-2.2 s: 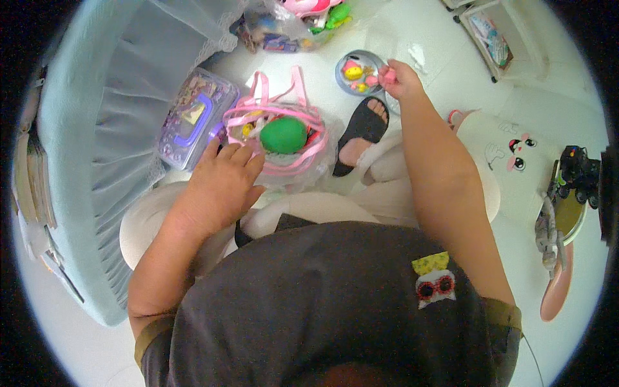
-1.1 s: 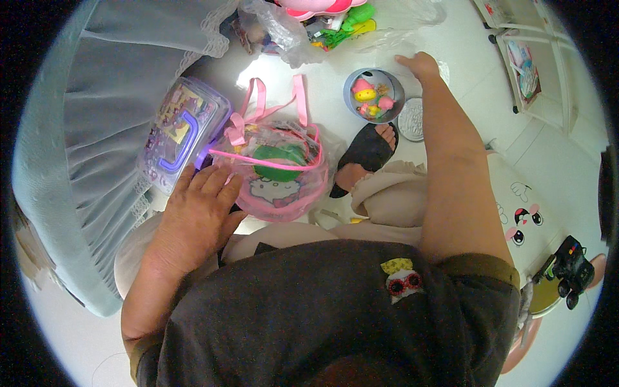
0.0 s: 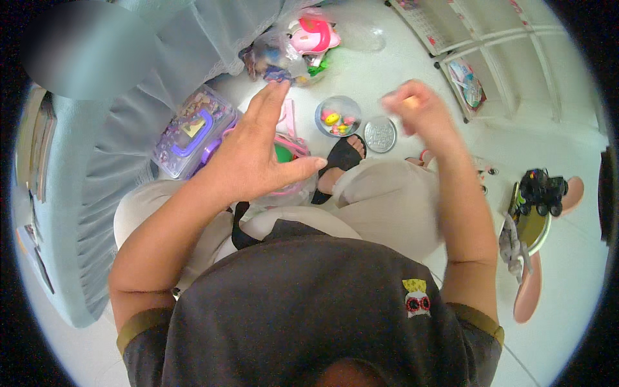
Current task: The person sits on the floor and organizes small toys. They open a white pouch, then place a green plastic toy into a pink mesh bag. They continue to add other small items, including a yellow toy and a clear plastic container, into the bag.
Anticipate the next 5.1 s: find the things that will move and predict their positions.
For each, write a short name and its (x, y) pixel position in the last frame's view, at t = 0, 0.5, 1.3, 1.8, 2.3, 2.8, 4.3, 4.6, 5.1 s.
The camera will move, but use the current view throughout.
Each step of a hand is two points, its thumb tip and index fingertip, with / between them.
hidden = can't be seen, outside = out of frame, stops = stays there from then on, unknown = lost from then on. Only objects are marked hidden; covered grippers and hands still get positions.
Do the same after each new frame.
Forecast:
small clear plastic box: (363, 102) (293, 145) (316, 171) (305, 167) (308, 184) (322, 184) (285, 129) (308, 135) (309, 137)
small pink, red and yellow blocks: (406, 102) (320, 141) (336, 176) (328, 175) hidden hidden (363, 123) (351, 133) (318, 129)
left hand: (308, 163)/(281, 88) (295, 164)/(249, 94) (309, 187)/(286, 98) (312, 193)/(291, 99) (302, 203)/(302, 101) (295, 212)/(307, 104) (280, 107)/(282, 112) (283, 118)/(311, 148) (281, 119)/(323, 154)
right hand: (383, 103)/(397, 107) (291, 146)/(305, 145) (323, 163)/(294, 125) (310, 156)/(293, 138) (313, 199)/(288, 121) (306, 212)/(295, 126) (330, 117)/(343, 101) (340, 93)/(345, 99) (325, 103)/(318, 102)

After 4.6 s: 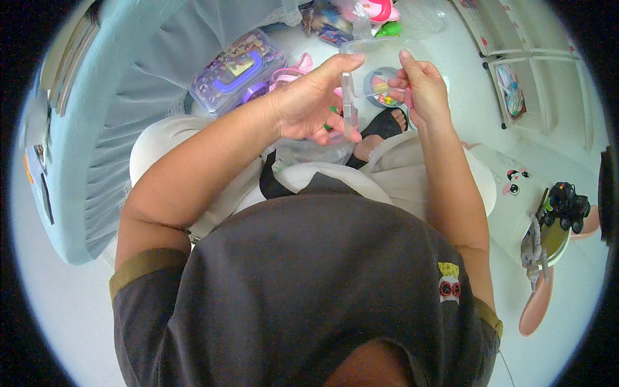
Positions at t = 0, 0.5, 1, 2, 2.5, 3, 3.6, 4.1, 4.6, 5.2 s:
small clear plastic box: (375, 75) (375, 79) (380, 76) (351, 72) (419, 57) (419, 65) stops
small pink, red and yellow blocks: (404, 95) (375, 83) (381, 86) (336, 79) (413, 68) stops
pink Hello Kitty bag: (305, 97) (305, 97) (305, 97) (305, 97) (305, 97) (313, 100) (320, 107) (301, 116) (120, 131) (156, 111)
left hand: (354, 53)/(369, 96) (350, 56)/(381, 103) (336, 39)/(377, 96) (350, 79)/(338, 85) (316, 95)/(306, 75) (276, 99)/(272, 79) (305, 118)/(298, 82) (324, 118)/(325, 114) (41, 178)/(30, 159) (123, 140)/(123, 136)
right hand: (403, 53)/(403, 63) (388, 58)/(378, 58) (425, 52)/(423, 46) (377, 70)/(367, 67) (429, 56)/(430, 59) (426, 68)/(429, 70) (396, 65)/(402, 63) (416, 100)/(418, 87) (404, 81)/(408, 70) (407, 88)/(413, 80)

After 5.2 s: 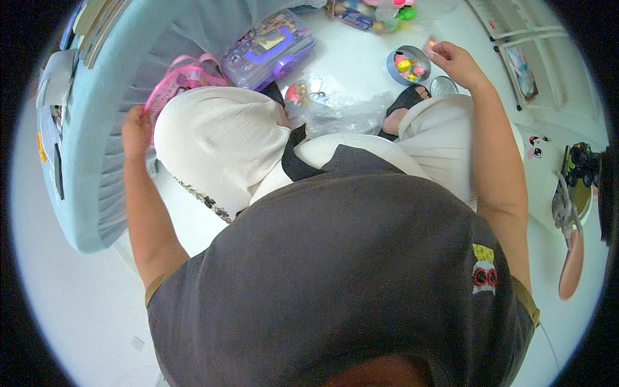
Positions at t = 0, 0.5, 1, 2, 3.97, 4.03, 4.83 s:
pink Hello Kitty bag: (182, 85) (213, 81) (235, 75) (235, 75) hidden hidden hidden
clear plastic bag with small toys: (334, 106) (334, 106) (337, 105) (410, 66) stops
white rabbit-shaped toy bin: (546, 169) (546, 169) (546, 169) (546, 169) (508, 171) (509, 168) (529, 115)
left hand: (146, 112)/(146, 109) (179, 126)/(172, 119) (235, 61)/(224, 29) (363, 54)/(367, 26) (519, 82)/(522, 69) (539, 106)/(545, 92) (546, 111)/(563, 106)
right hand: (430, 56)/(434, 51) (374, 102)/(372, 80) (360, 84)/(358, 83) (520, 144)/(522, 139) (498, 186)/(490, 176) (496, 185)/(488, 176) (500, 151)/(491, 142)

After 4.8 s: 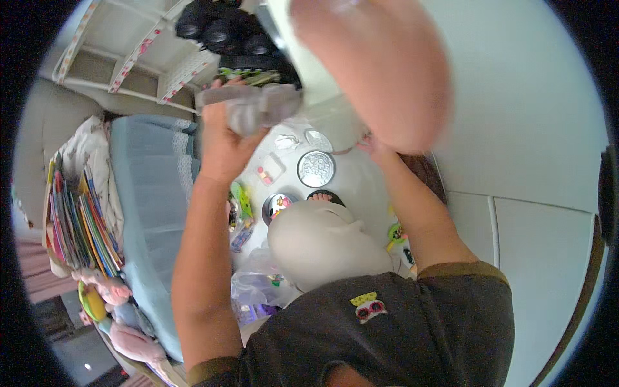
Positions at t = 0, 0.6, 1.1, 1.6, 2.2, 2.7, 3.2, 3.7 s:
white rabbit-shaped toy bin: (314, 77) (268, 70) (255, 70) (247, 69) (225, 102) (213, 103) (201, 114) (206, 103)
white cloth item with red trim: hidden hidden hidden hidden hidden (298, 99) (326, 102) (350, 107)
left hand: (263, 130)/(241, 94) (221, 103)/(213, 94) (220, 110)/(200, 88) (215, 109)/(195, 89) (150, 143)/(159, 128) (142, 137)/(157, 127) (141, 138)/(152, 129) (143, 149)/(155, 137)
right hand: (373, 116)/(366, 119) (341, 104)/(338, 106) (338, 111)/(347, 97) (332, 113)/(339, 97) (306, 157)/(318, 138) (311, 130)/(312, 126) (298, 115)/(299, 113) (356, 118)/(360, 118)

